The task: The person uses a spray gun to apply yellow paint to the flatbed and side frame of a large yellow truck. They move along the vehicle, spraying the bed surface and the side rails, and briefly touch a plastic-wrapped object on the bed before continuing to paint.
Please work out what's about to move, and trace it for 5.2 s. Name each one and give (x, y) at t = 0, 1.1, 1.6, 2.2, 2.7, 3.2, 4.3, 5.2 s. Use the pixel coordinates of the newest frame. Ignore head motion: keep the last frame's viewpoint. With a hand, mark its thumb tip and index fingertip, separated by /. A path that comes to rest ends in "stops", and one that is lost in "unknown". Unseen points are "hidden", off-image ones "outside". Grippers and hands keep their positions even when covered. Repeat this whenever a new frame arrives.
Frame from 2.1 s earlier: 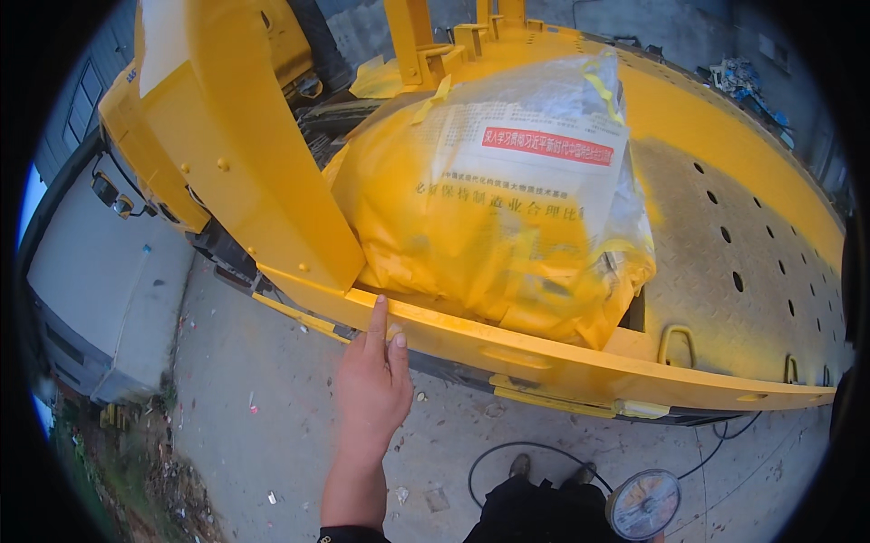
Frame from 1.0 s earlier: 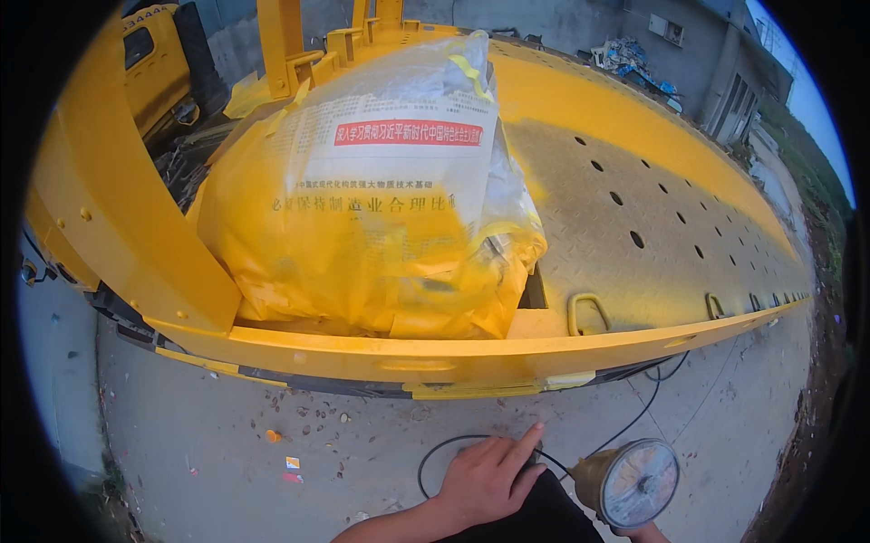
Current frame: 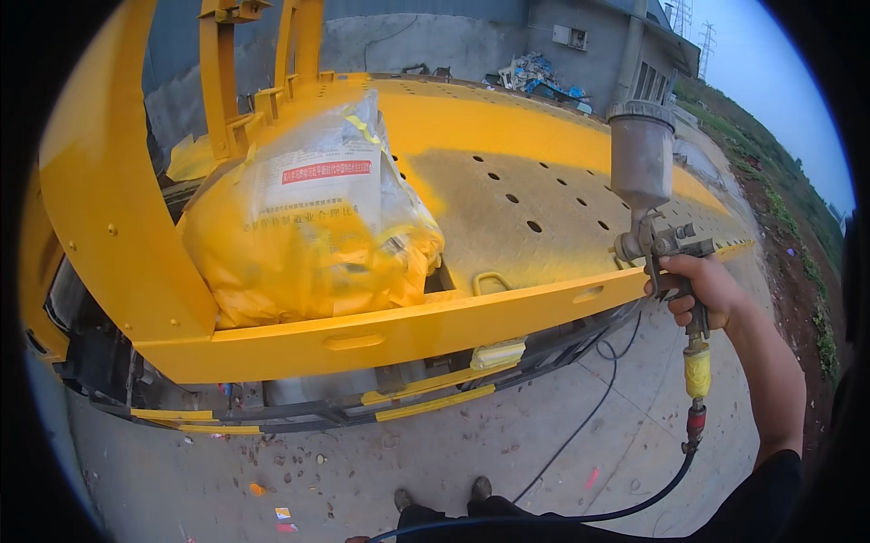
paint spray gun with cup: (650, 224) (320, 289) (563, 254) (599, 246) (477, 250) (624, 243) (700, 239) (691, 306)
blue air hose: (544, 520) (399, 523) (524, 492) (554, 462) (495, 468) (556, 460) (661, 407) (587, 389)
left hand: outside outside (386, 532)/(384, 538) (425, 534)/(417, 539) (416, 540)/outside (431, 530)/(424, 530) (520, 500)/(510, 511) (506, 500)/(499, 515)
right hand: (667, 260)/(663, 272) (338, 358)/(350, 363) (581, 299)/(582, 305) (620, 286)/(620, 305) (508, 303)/(518, 326) (646, 287)/(640, 294) (708, 262)/(706, 267) (673, 328)/(670, 328)

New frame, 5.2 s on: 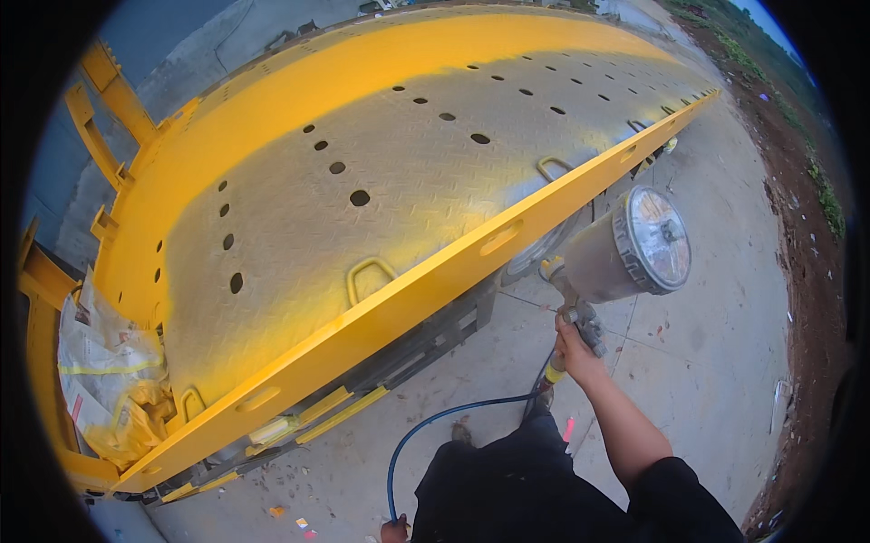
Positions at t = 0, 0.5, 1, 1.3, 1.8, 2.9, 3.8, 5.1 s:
paint spray gun with cup: (591, 271) (407, 448) (553, 329) (414, 468) (531, 357) (530, 366) (675, 171) (637, 111)
blue air hose: (435, 418) (371, 511) (391, 449) (352, 491) (418, 418) (445, 427) (559, 348) (646, 298)
left hand: (405, 516)/(405, 529) (397, 538)/outside (423, 526)/(421, 531) (413, 539)/outside (410, 516)/(406, 532) (453, 514)/(452, 529) (474, 463)/(471, 472) (588, 392)/(583, 405)
right hand: (551, 325)/(548, 323) (422, 434)/(411, 412) (509, 358)/(508, 357) (416, 446)/(416, 443) (506, 381)/(505, 379) (534, 360)/(522, 340) (662, 213)/(665, 222) (660, 143)/(666, 150)

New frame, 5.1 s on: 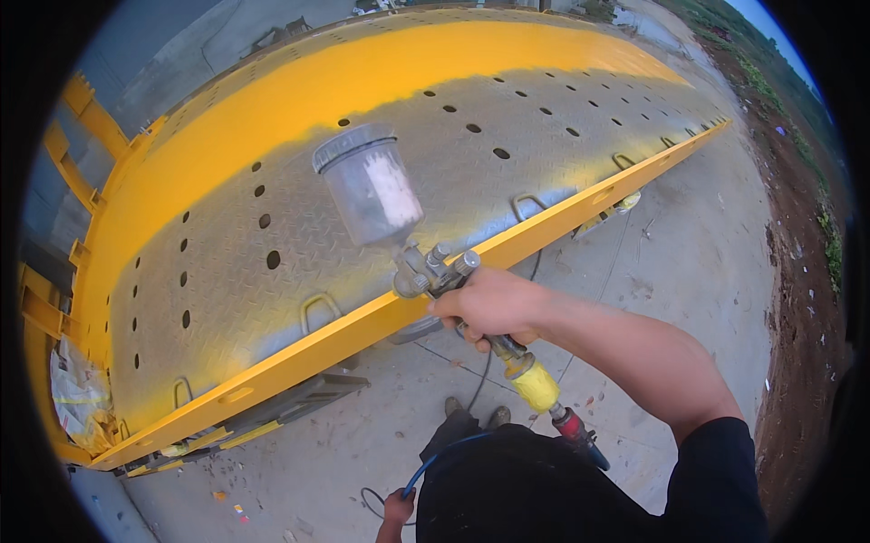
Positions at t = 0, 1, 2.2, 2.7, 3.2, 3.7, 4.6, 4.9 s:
paint spray gun with cup: (405, 251) (241, 347) (668, 173) (457, 334) (685, 195) (505, 339) (651, 234) (513, 347)
blue air hose: (442, 452) (398, 454) (598, 333) (448, 421) (570, 310) (457, 455) (551, 316) (457, 451)
left hand: (413, 489)/(409, 497) (410, 479)/(407, 484) (498, 451)/(490, 461) (434, 498)/(430, 509) (470, 444)/(461, 458) (437, 477)/(426, 487) (486, 438)/(475, 450) (436, 476)/(429, 482)
right hand: (435, 311)/(450, 320) (285, 392)/(300, 391) (665, 204)/(666, 208) (497, 353)/(490, 339) (673, 214)/(671, 222) (522, 340)/(521, 314) (631, 247)/(630, 251) (523, 337)/(522, 320)

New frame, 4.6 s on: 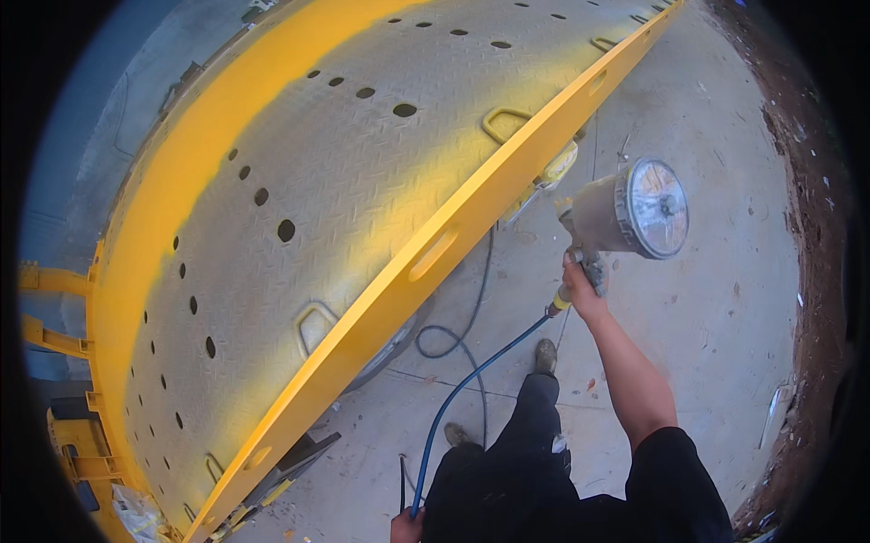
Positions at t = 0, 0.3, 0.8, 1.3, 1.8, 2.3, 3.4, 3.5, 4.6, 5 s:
paint spray gun with cup: (601, 224) (389, 461) (385, 460) (574, 230) (658, 122) (579, 253) (534, 206) (555, 169) (621, 19) outside
blue air hose: (455, 391) (378, 537) (335, 485) (471, 356) (567, 242) (594, 352) (537, 363) (537, 358) (693, 223) (728, 146)
left hand: (422, 509)/(419, 516) (393, 535)/(392, 537) outside (424, 489)/(423, 493) (508, 390)/(496, 401) (608, 450)/(599, 464) (569, 452)/(570, 464) (569, 450)/(570, 462) (609, 367)/(601, 382) (669, 288)/(662, 303)
right hand: (567, 258)/(567, 263) (405, 442)/(396, 427) (386, 456)/(376, 444) (559, 274)/(559, 256) (650, 146)/(652, 148) (606, 253)/(592, 232) (577, 246)/(567, 233) (588, 227)/(579, 218) (654, 52)/(657, 56) (676, 14)/(679, 16)

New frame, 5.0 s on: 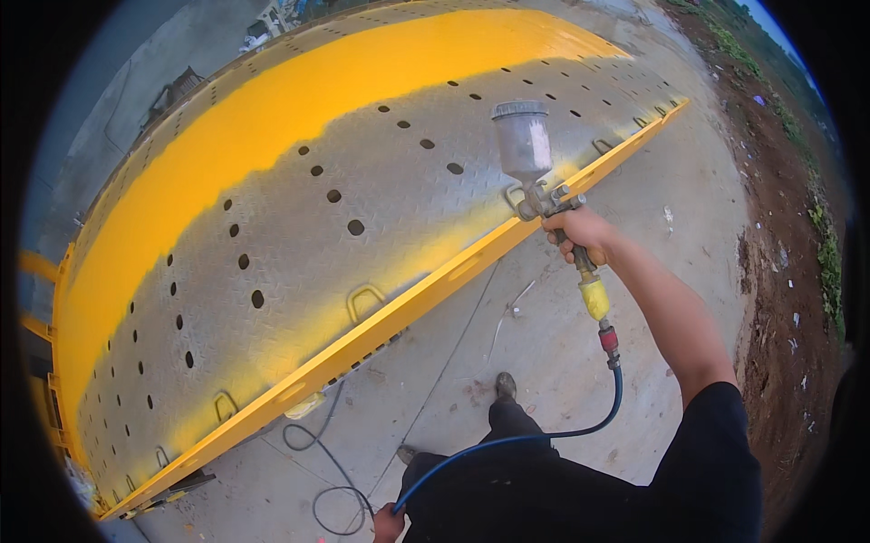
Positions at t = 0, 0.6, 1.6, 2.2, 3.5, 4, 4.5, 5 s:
paint spray gun with cup: (533, 183) (367, 334) (357, 414) (438, 384) (353, 432) (488, 342) (554, 287) (609, 235)
blue air hose: (510, 440) (426, 456) (375, 478) (392, 482) (364, 477) (410, 408) (484, 354) (528, 317)
left hand: (403, 507)/(397, 512) (404, 530)/(400, 540) outside (387, 538)/(381, 541) (366, 542)/outside (388, 509)/(381, 517) (452, 473)/(439, 485) (478, 452)/(466, 464)
right hand: (546, 224)/(550, 228) (411, 378)/(414, 366) (391, 419)/(385, 402) (441, 382)/(440, 361) (392, 436)/(381, 414) (484, 349)/(482, 336) (543, 303)/(545, 295) (596, 251)/(594, 254)

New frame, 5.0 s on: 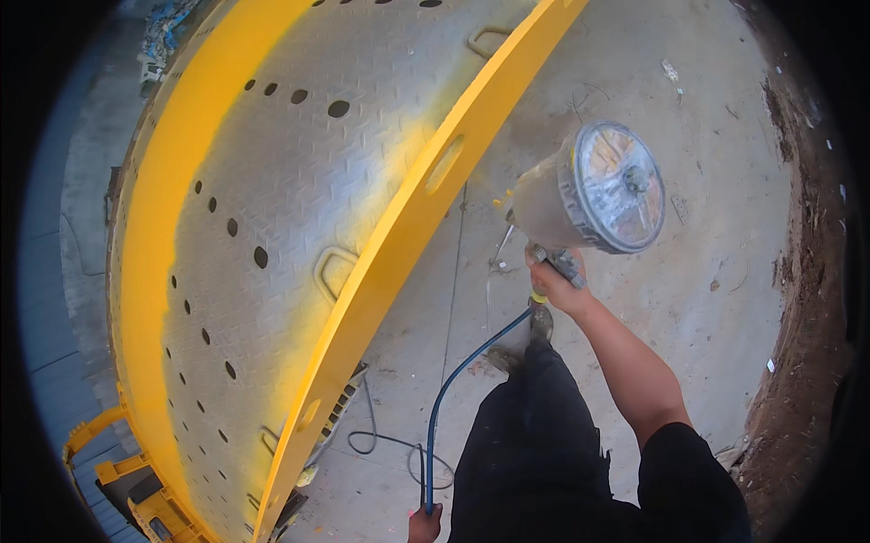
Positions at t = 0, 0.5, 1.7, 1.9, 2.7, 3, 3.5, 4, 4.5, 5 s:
paint spray gun with cup: (555, 217) (488, 292) (358, 283) (294, 411) outside outside outside (480, 325) (640, 40) outside
blue air hose: (449, 383) (411, 415) (471, 440) (445, 453) (659, 220) (699, 134) (650, 161) (502, 414) (574, 177) (642, 79)
left hand: (439, 505)/(435, 510) (427, 508)/(426, 513) (450, 468)/(448, 473) (456, 465)/(453, 469) (507, 385)/(501, 392) (562, 337)/(554, 347) (575, 364)/(566, 375) (506, 445)/(499, 454) (536, 386)/(520, 390) (617, 273)/(598, 282)
right hand: (531, 264)/(532, 263) (479, 342)/(478, 336) (406, 357)/(428, 365) (340, 451)/(356, 441) outside outside outside/(640, 3) (529, 312)/(506, 289) (632, 65)/(633, 69) outside/(652, 2)

